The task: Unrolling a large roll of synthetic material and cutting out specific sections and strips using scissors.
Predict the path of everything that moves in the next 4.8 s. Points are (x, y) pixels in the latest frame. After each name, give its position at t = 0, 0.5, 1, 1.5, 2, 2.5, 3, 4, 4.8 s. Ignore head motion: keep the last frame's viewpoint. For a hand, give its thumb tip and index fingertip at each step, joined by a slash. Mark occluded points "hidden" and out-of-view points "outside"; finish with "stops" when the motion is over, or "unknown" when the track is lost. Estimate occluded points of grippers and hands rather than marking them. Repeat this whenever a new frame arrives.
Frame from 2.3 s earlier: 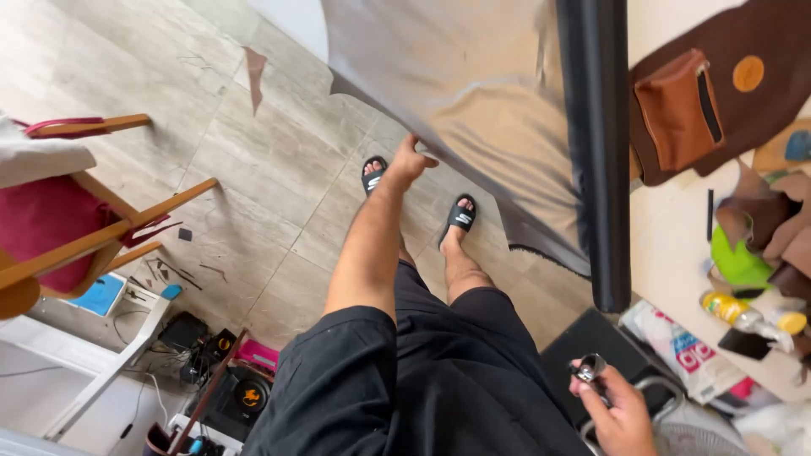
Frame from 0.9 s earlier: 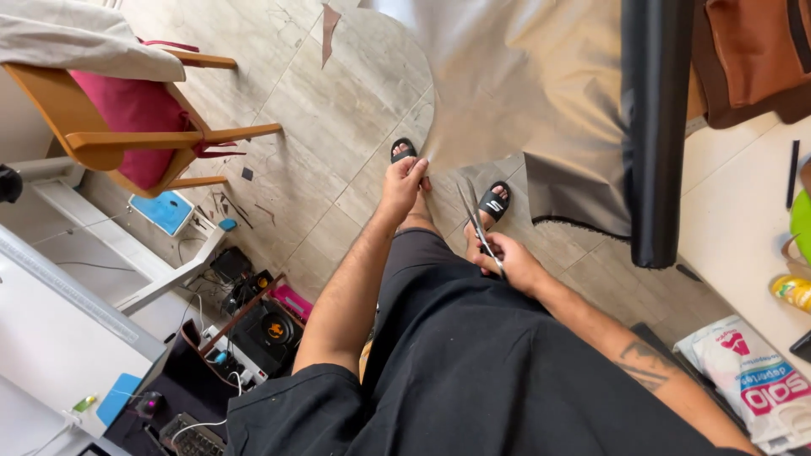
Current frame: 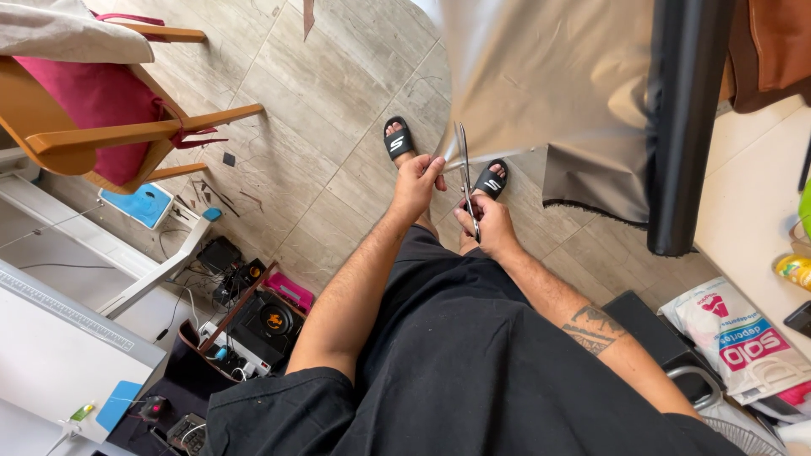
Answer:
metal scissors: (468, 187) (468, 176) (468, 158) (465, 134) (477, 149) (487, 207) (474, 169) (454, 84) (452, 71)
roll of black and silver synthetic material: (602, 95) (603, 88) (595, 85) (598, 77) (609, 64) (609, 64) (607, 47) (590, 35) (590, 28)
small pointed black and silver scrap: hidden hidden hidden (444, 133) (435, 165) (424, 51) (429, 5) outside (421, 5)
left hand: (443, 158)/(444, 180) (444, 158)/(444, 181) (442, 159)/(444, 185) (440, 162)/(443, 187) (420, 170)/(434, 159) (432, 50)/(429, 64) (454, 24)/(447, 4) (437, 12)/(429, 33) (439, 24)/(432, 38)
right hand: (455, 210)/(457, 204) (459, 209)/(461, 207) (460, 188)/(462, 188) (453, 163)/(457, 164) (463, 166)/(468, 166) (480, 230)/(482, 224) (466, 195)/(467, 188) (443, 114)/(446, 107) (437, 106)/(444, 107)

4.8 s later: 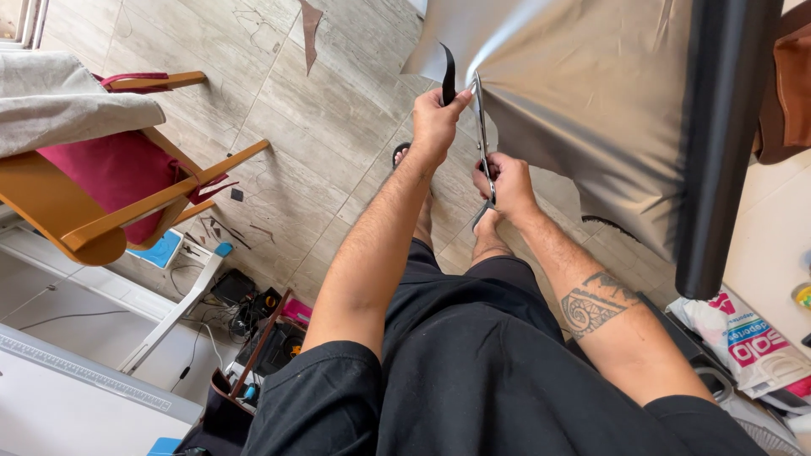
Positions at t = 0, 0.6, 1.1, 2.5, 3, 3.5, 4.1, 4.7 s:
metal scissors: (483, 139) (479, 85) (480, 36) (589, 88) (606, 189) (672, 200) (664, 182) (653, 97)
roll of black and silver synthetic material: (627, 108) (628, 90) (647, 46) outside outside outside outside outside
small pointed black and silver scrap: (449, 76) (448, 79) (450, 80) outside hidden hidden outside outside
left hand: (467, 93)/(460, 107) (471, 95)/(461, 105) (471, 102)/(463, 114) outside unknown
right hand: (470, 173)/(476, 173) (472, 126)/(476, 133) (471, 80)/(476, 84) (576, 115)/(579, 110) (576, 198)/(592, 185) (647, 204)/(651, 196) (643, 193)/(639, 187) (620, 127)/(629, 104)

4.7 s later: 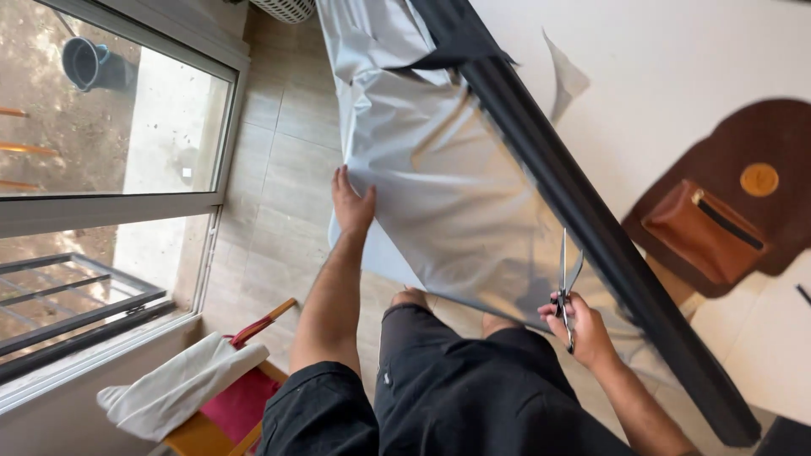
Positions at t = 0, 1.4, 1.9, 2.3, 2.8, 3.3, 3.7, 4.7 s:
metal scissors: (564, 291) (300, 192) (257, 178) (240, 206) (443, 280) (523, 375) (555, 272) (232, 136)
roll of black and silver synthetic material: (488, 177) (355, 92) (423, 115) (462, 128) stops
long black and silver strip: (459, 51) (23, 160) (149, 143) (245, 130) (361, 115) (504, 115) (457, 199) (82, 224)
left hand: (372, 188)/(344, 165) (57, 246)/(55, 246) unknown
right hand: (547, 320)/(550, 299) (296, 202)/(306, 210) (239, 180)/(256, 194) (241, 228)/(256, 229) (431, 304)/(437, 302) (500, 386)/(500, 380) (514, 292)/(531, 268) (212, 153)/(234, 146)

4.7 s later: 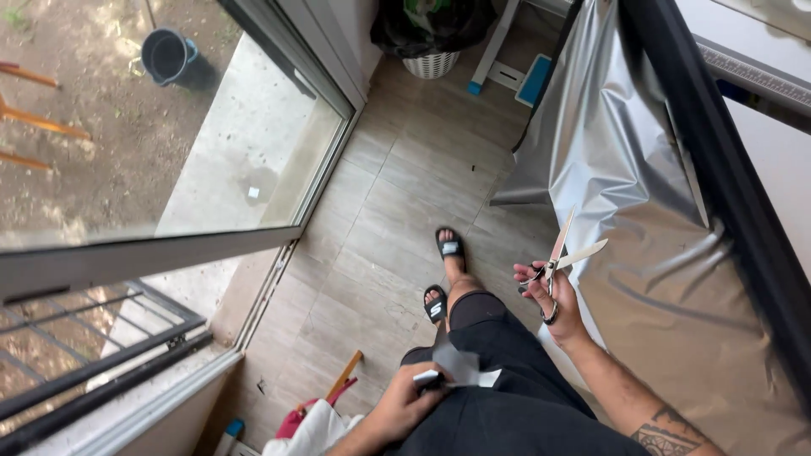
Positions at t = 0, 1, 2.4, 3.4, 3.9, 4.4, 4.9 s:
metal scissors: (554, 266) (549, 182) outside outside outside outside (656, 455)
roll of black and silver synthetic material: (678, 203) (678, 203) (678, 203) (646, 281) (676, 292) (643, 274) (631, 273)
long black and silver strip: (454, 367) (408, 24) hidden hidden hidden hidden hidden
left hand: (445, 386)/(449, 388) (415, 20)/(409, 25) (498, 281)/(497, 275) (631, 436)/(628, 439) outside (652, 379)/(647, 370) (554, 259)/(536, 246)
right hand: (532, 281)/(534, 269) (524, 179)/(533, 185) (485, 448)/(481, 451) outside outside outside outside/(645, 438)

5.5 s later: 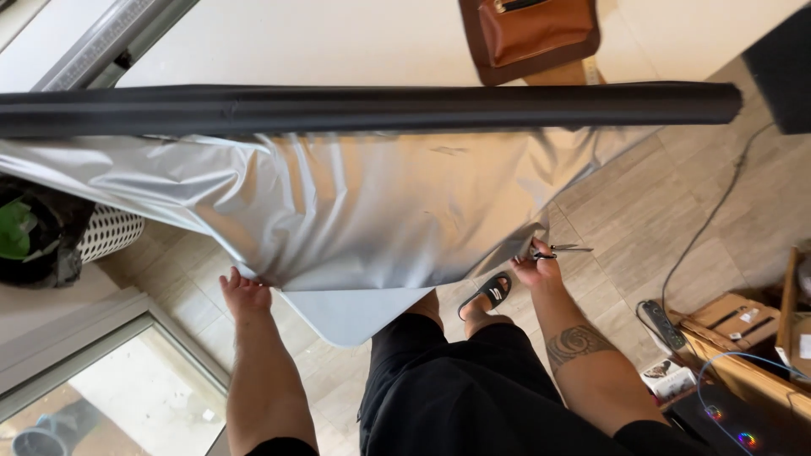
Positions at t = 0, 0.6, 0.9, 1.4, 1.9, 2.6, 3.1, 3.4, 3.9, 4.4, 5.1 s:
metal scissors: (551, 251) (626, 267) (670, 215) (652, 58) (678, 38) (640, 54) (629, 93) (643, 47) (619, 74) (591, 101) (459, 150)
roll of black and silver synthetic material: (387, 158) (366, 156) (367, 145) (387, 127) (370, 130) (368, 133) (381, 125) (396, 116) (398, 128) (410, 131) (376, 127)
left hand: (230, 267)/(220, 274) (176, 274)/(160, 275) (116, 239)/(94, 224) (183, 113)/(155, 103) (412, 175)/(401, 191) (431, 204)/(420, 213) (426, 236)/(414, 241) (425, 237)/(413, 244) (450, 229)/(433, 234) (445, 233)/(444, 246) (267, 285)/(265, 287)
right hand: (533, 235)/(532, 238) (586, 266)/(612, 266) (628, 222)/(652, 221) (609, 83)/(630, 73) (631, 63)/(671, 35) (619, 83)/(647, 51) (613, 111)/(636, 77) (627, 76)/(656, 38) (616, 103)/(636, 55) (594, 119)/(605, 76) (456, 181)/(458, 140)

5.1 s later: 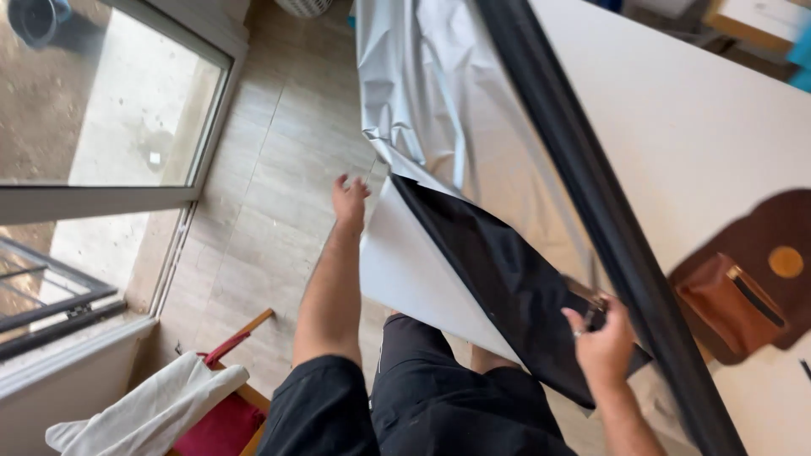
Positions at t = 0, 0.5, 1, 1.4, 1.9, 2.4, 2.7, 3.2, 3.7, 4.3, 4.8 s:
metal scissors: (596, 301) (526, 256) (508, 255) (535, 258) (600, 289) (692, 298) (596, 302) (574, 268) (386, 236) (279, 277) (233, 247)
roll of black and silver synthetic material: (545, 203) (508, 162) (463, 112) (494, 127) (523, 151) (528, 118) (475, 145) (415, 115) (382, 113) (368, 135) (305, 128)
left hand: (356, 179)/(348, 175) (354, 112)/(382, 103) (201, 80)/(210, 86) outside (418, 67)/(426, 55) (263, 99)/(225, 98) (158, 145)/(140, 158) (196, 231)/(182, 237) (172, 242)/(126, 242) (178, 258)/(157, 238) (173, 263)/(166, 261)
right hand: (566, 311)/(603, 296) (515, 265)/(535, 254) (498, 268)/(515, 255) (519, 272)/(541, 263) (575, 298)/(600, 295) (654, 297)/(694, 306) (579, 310)/(602, 311) (553, 285)/(580, 284) (367, 245)/(382, 238) (271, 296)/(283, 294) (222, 264)/(234, 269)

